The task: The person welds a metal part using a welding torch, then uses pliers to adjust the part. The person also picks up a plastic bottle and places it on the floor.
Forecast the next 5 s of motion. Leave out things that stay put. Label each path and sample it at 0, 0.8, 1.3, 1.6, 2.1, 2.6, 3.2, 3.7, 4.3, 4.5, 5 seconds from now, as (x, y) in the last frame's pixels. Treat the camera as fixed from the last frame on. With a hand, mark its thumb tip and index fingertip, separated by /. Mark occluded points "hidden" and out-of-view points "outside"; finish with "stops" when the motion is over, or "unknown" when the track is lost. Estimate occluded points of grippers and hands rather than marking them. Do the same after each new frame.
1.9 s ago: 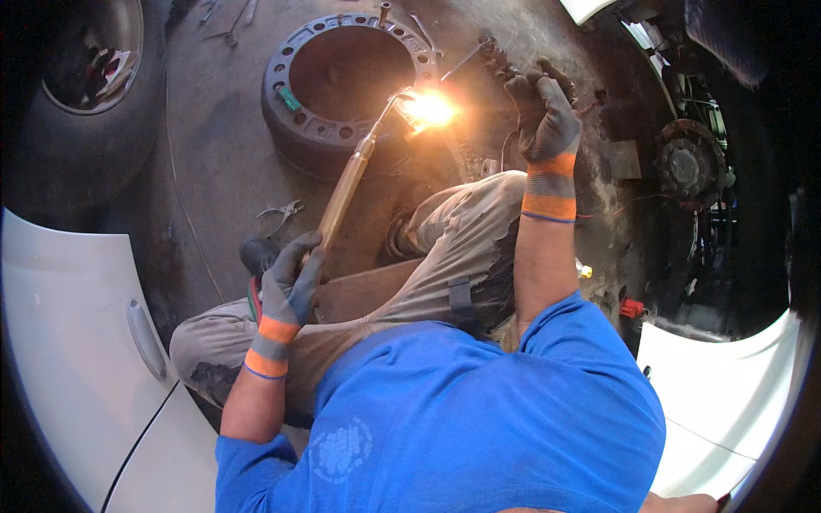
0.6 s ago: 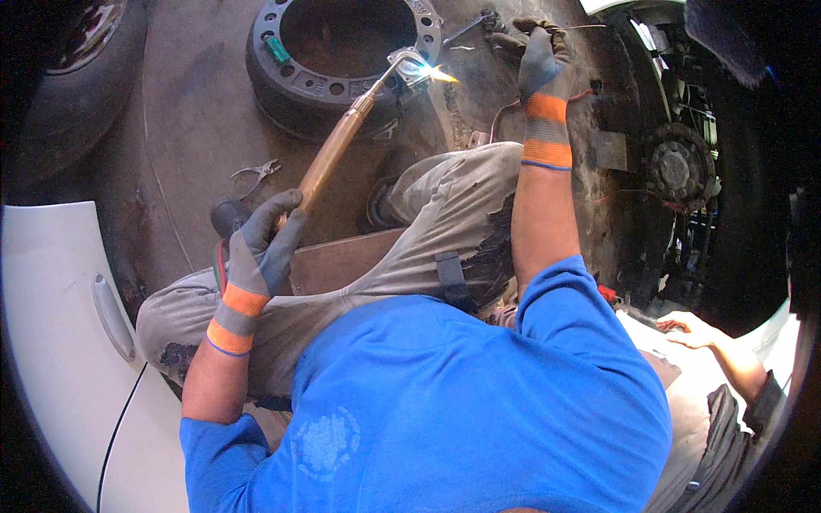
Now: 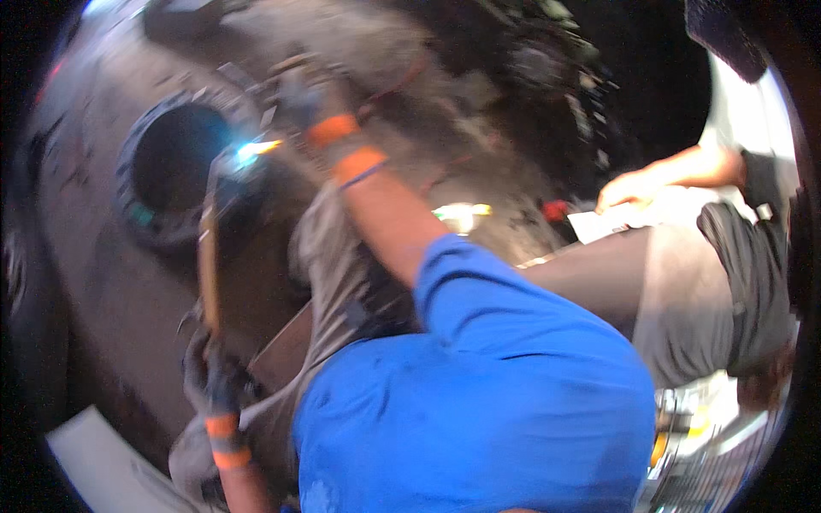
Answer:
left hand: (215, 346)/(209, 330) (230, 337)/(221, 325) stops
right hand: (282, 78)/(276, 80) (293, 71)/(282, 75) stops

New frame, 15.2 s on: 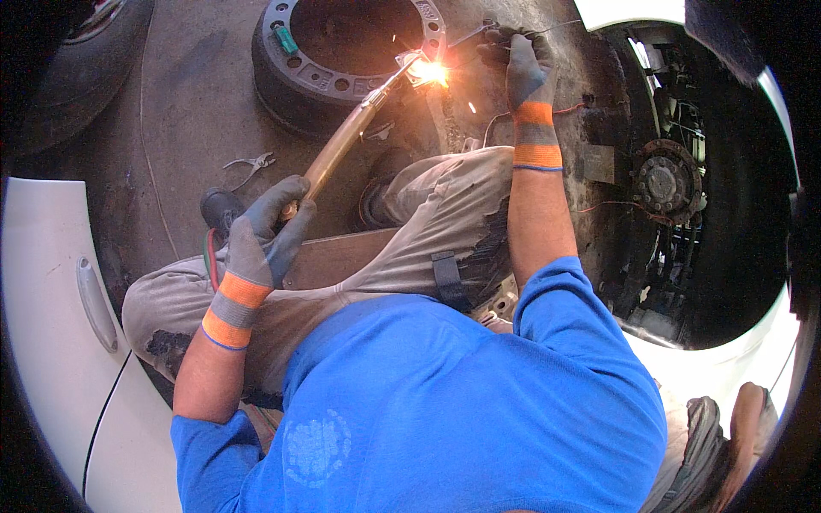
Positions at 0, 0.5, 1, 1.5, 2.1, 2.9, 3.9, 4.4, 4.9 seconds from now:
brass welding torch: (340, 137) (339, 137) (340, 138) (340, 138) (341, 137) (344, 139) (264, 2) (255, 94) (314, 3)
thin filler wire: (509, 44) (506, 43) (508, 43) (506, 43) (505, 42) (508, 42) (503, 45) (501, 47) (520, 61)
left hand: (308, 209)/(301, 188) (308, 209)/(301, 188) (308, 209)/(302, 188) (308, 209)/(301, 187) (308, 210)/(302, 188) (311, 211)/(304, 188) (198, 118)/(197, 79) (229, 105)/(241, 108) outside/(298, 8)
right hand: (514, 35)/(498, 31) (513, 35)/(500, 30) (517, 35)/(500, 29) (514, 36)/(501, 29) (512, 36)/(498, 33) (514, 36)/(500, 30) (539, 52)/(528, 47) (491, 47)/(488, 44) (529, 74)/(527, 71)

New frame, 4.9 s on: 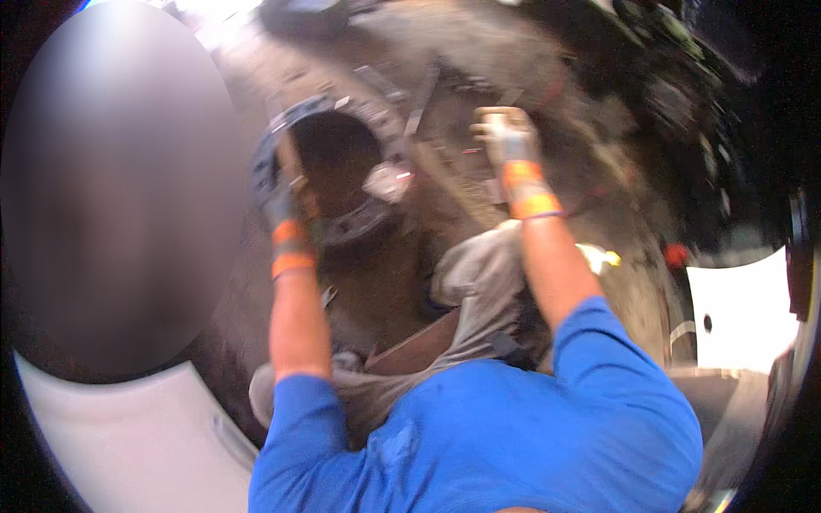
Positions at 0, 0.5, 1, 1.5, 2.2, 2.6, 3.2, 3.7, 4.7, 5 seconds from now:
brass welding torch: (293, 173) (287, 167) (309, 164) (335, 162) stops
thin filler wire: (469, 115) (492, 113) (480, 109) (329, 224) hidden hidden hidden hidden hidden hidden
plastic Sprite bottle with yellow cap: (590, 259) (590, 259) (590, 259) (590, 259) (590, 259) (590, 259) (590, 259) (590, 259) (607, 219) (663, 181)
left hand: (286, 179)/(284, 182) (313, 185)/(291, 195) (328, 191)/(301, 193) (316, 265)/(340, 265) (274, 211)/(268, 217) (272, 221)/(264, 227) (262, 224)/(260, 221) (220, 272)/(218, 264) (358, 296)/(349, 284) (451, 256)/(404, 204)
right hand: (484, 120)/(481, 117) (494, 110)/(485, 110) (484, 102)/(471, 100) (335, 241)/(328, 230) (359, 225)/(350, 214) (373, 226)/(370, 219) (569, 151)/(556, 149) (520, 294)/(525, 299) (639, 196)/(634, 182) (681, 146)/(665, 96)

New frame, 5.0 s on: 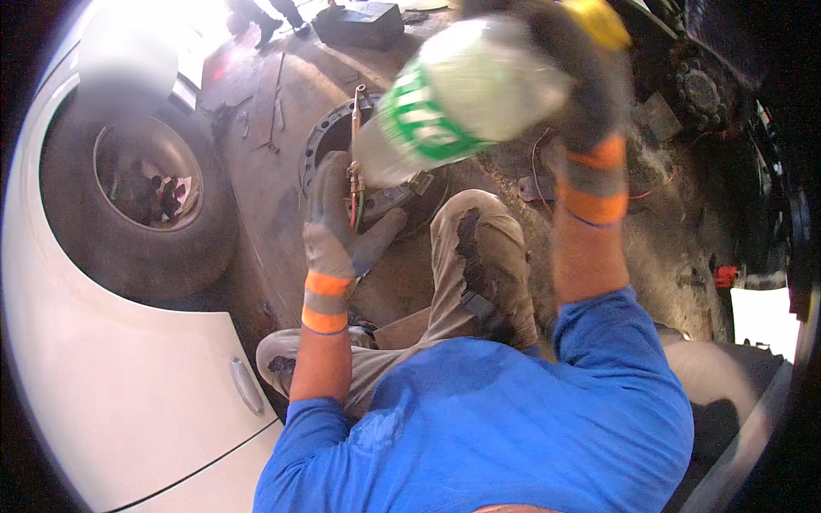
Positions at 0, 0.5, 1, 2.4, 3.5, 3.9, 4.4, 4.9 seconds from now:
plastic Sprite bottle with yellow cap: (462, 96) (363, 256) (360, 252) (365, 245) (586, 222) (587, 241) stops
left hand: (384, 210)/(344, 166) (369, 313)/(336, 277) (361, 294)/(334, 263) (379, 295)/(352, 265) (292, 283)/(271, 271) (310, 282)/(293, 270) (314, 283)/(313, 294) (315, 290)/(316, 291)
right hand: (533, 63)/(498, 22) (361, 186)/(360, 194) (371, 203)/(370, 206) (358, 208)/(376, 185) (604, 211)/(612, 213) (609, 235)/(623, 247) (580, 264)/(583, 272) (400, 161)/(397, 172)

